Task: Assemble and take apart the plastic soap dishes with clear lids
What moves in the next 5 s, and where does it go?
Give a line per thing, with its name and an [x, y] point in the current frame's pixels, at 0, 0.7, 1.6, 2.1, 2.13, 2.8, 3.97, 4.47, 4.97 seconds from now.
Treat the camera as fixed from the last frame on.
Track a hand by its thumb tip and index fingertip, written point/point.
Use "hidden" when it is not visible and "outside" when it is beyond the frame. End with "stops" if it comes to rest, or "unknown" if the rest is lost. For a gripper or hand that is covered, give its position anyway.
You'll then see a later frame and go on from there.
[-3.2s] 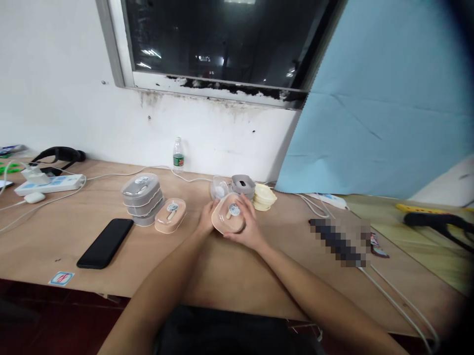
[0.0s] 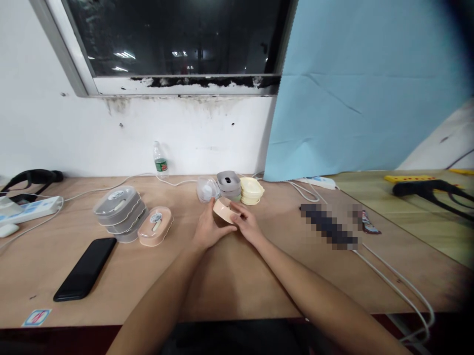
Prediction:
peach soap dish tray: [226, 211] [237, 204] [263, 185] [232, 172] [231, 172] [228, 175] stops
cream soap dish base: hidden [234, 229] [235, 229] [235, 228] [235, 228] [235, 223] [251, 184] stops
peach soap dish tray: [156, 228] [156, 228] [156, 228] [156, 228] [156, 228] [156, 228] [156, 228] [156, 228] [189, 219]
clear soap dish lid: [156, 221] [156, 221] [156, 221] [156, 221] [156, 221] [156, 221] [156, 221] [156, 221] [190, 215]
left hand: [233, 230]/[215, 198] [233, 233]/[225, 201] [232, 227]/[230, 216] [233, 230]/[228, 216] [233, 229]/[226, 215] [235, 241]/[229, 222] [227, 222]/[225, 217] unknown
right hand: [231, 215]/[229, 204] [243, 216]/[245, 198] [274, 193]/[272, 195] [245, 174]/[245, 166] [243, 173]/[242, 166] [249, 192]/[247, 191] [264, 181]/[268, 177] [172, 231]/[157, 211] [197, 229]/[194, 210]

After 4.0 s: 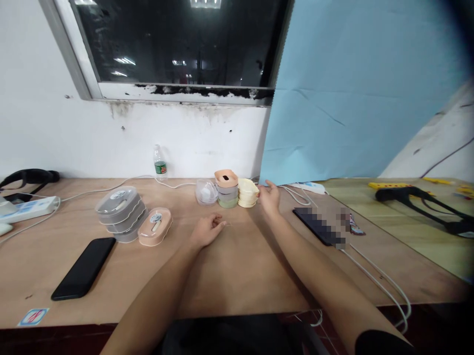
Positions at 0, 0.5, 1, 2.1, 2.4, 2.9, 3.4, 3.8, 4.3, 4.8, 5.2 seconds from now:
peach soap dish tray: [155, 228] [155, 228] [189, 220] [225, 221] [222, 223] [220, 222] [219, 222] [226, 214] [227, 214] [226, 215] [225, 206]
clear soap dish lid: [155, 221] [155, 221] [190, 216] [224, 215] [214, 211] [195, 197] [206, 190] stops
right hand: [260, 184]/[264, 180] [172, 231]/[158, 211] [197, 229]/[194, 211] [232, 227]/[231, 204] [231, 228]/[235, 198] [230, 229]/[228, 207] [230, 233]/[226, 213] [233, 219]/[233, 204] [243, 209]/[242, 210] [244, 207]/[244, 209] [250, 207]/[252, 210]

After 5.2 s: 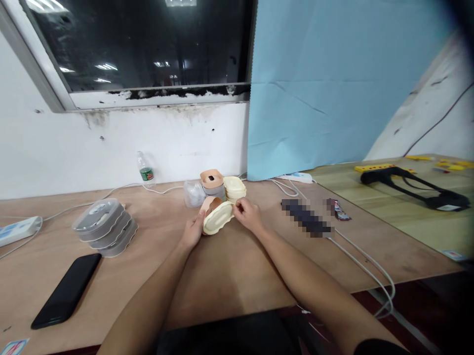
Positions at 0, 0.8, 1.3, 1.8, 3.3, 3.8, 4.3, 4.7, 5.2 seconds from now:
peach soap dish tray: [210, 207] [211, 215] [211, 216] [210, 172] stops
cream soap dish base: [218, 218] [235, 183] stops
gray soap dish tray: [98, 220] [98, 220] [98, 220] [98, 220] [155, 206] [209, 238] [211, 238] [209, 238] [217, 218]
clear soap dish lid: [97, 213] [97, 213] [97, 213] [97, 213] [153, 201] [200, 219] [195, 202] [192, 192] [193, 190]
left hand: [204, 210]/[213, 218] [207, 213]/[214, 220] [202, 210]/[213, 214] [202, 215]/[204, 206] [162, 215]/[145, 196] [198, 216]/[198, 215] unknown
right hand: [235, 205]/[237, 208] [241, 195]/[242, 191] [222, 214]/[223, 200] [214, 194]/[210, 194] [221, 220]/[217, 211] [219, 227]/[216, 208] [219, 243]/[211, 219] [222, 249]/[211, 220] [224, 221]/[226, 200]

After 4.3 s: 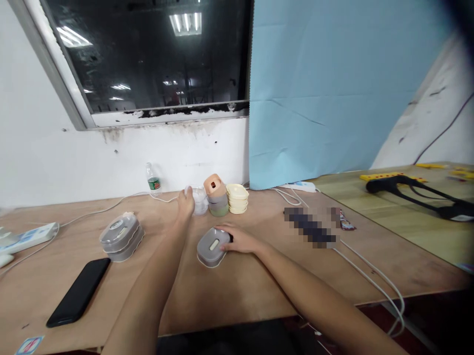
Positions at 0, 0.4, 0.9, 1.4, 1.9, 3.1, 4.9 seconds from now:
gray soap dish tray: [213, 246] [211, 245] [219, 225] [198, 213] [197, 214] [227, 225] [226, 228]
clear soap dish lid: [198, 210] [196, 200] stops
cream soap dish base: hidden hidden hidden [224, 210] [238, 189] stops
gray soap dish tray: [120, 236] [120, 236] [120, 236] [120, 236] [120, 236] [125, 230] [143, 214]
clear soap dish lid: [118, 229] [118, 229] [118, 229] [118, 229] [118, 229] [125, 223] [141, 210]
right hand: [221, 251]/[213, 227] [224, 257]/[214, 228] [225, 229]/[227, 208] [243, 209]/[245, 213] [248, 192]/[249, 193] [241, 216]/[239, 209] [194, 240]/[198, 240]

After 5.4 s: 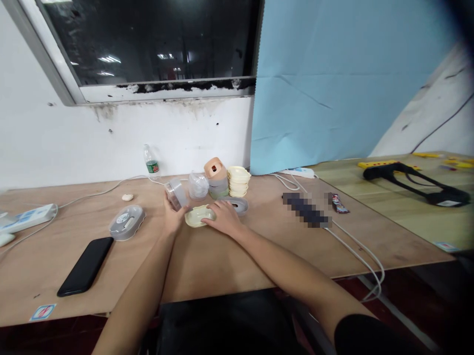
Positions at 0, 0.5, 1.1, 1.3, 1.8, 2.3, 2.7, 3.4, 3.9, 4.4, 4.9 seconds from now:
gray soap dish tray: [176, 195] [206, 193] [198, 204] [197, 205] [203, 206] [231, 204] stops
clear soap dish lid: [173, 193] [162, 197] [169, 201] stops
gray soap dish tray: [127, 225] [127, 225] [127, 225] [127, 225] [142, 220] [152, 220] [149, 222] [156, 216] [180, 206] [163, 210] [146, 208]
clear soap dish lid: [126, 219] [126, 219] [126, 219] [126, 219] [141, 214] [150, 213] [169, 203] [170, 212] stops
cream soap dish base: hidden hidden hidden hidden hidden hidden hidden hidden [186, 201] [244, 199] [260, 199]
left hand: [193, 205]/[173, 190] [165, 199]/[165, 197] [170, 200]/[162, 200] [152, 198]/[144, 193] [154, 217]/[134, 212] [158, 213]/[144, 210] [163, 199]/[174, 196] [167, 214]/[153, 205] [182, 202]/[176, 190] [152, 206]/[145, 205] [202, 224]/[202, 214]
right hand: [202, 221]/[207, 211] [208, 211]/[209, 211] [211, 211]/[206, 207] [212, 211]/[207, 208] [218, 208]/[218, 207] [244, 204]/[244, 200] [217, 224]/[217, 204] [208, 223]/[200, 212] [191, 210]/[189, 202] [253, 196]/[250, 191] [241, 212]/[241, 198]

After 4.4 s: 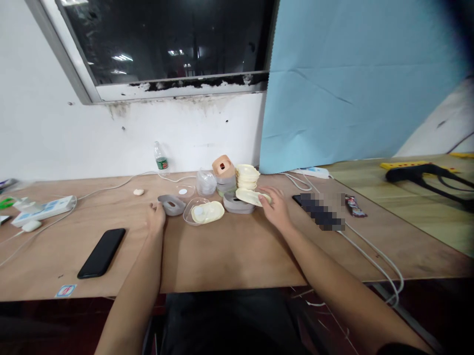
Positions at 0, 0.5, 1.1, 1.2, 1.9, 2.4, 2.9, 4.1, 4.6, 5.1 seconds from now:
gray soap dish tray: [237, 202] [237, 202] [237, 202] [237, 202] [237, 202] [227, 202] [227, 199] [220, 228] stops
cream soap dish base: [207, 212] [210, 210] [192, 204] stops
gray soap dish tray: [171, 205] [155, 202] stops
clear soap dish lid: [198, 212] [198, 212] [198, 212] [198, 212] [198, 212] [198, 212] [198, 212] [198, 212] [178, 194] [217, 226]
cream soap dish base: [252, 197] [268, 198] [267, 200] [267, 202] [222, 231] [220, 229] [220, 231] [220, 240] [217, 242] [217, 242]
left hand: [161, 200]/[155, 199] [209, 221]/[209, 210] [189, 212]/[193, 208] [200, 216]/[202, 206] [211, 221]/[213, 216] [210, 221]/[209, 217] [209, 217]/[203, 203] [206, 217]/[206, 217] [178, 202]/[176, 195] [207, 207]/[208, 209]
right hand: [262, 195]/[258, 189] [248, 210]/[249, 196] [264, 204]/[264, 198] [263, 211]/[264, 205] [216, 218]/[217, 215] [231, 206]/[229, 203] [230, 203]/[234, 202] [226, 218]/[223, 220] [227, 210]/[227, 197] [223, 215]/[229, 218]

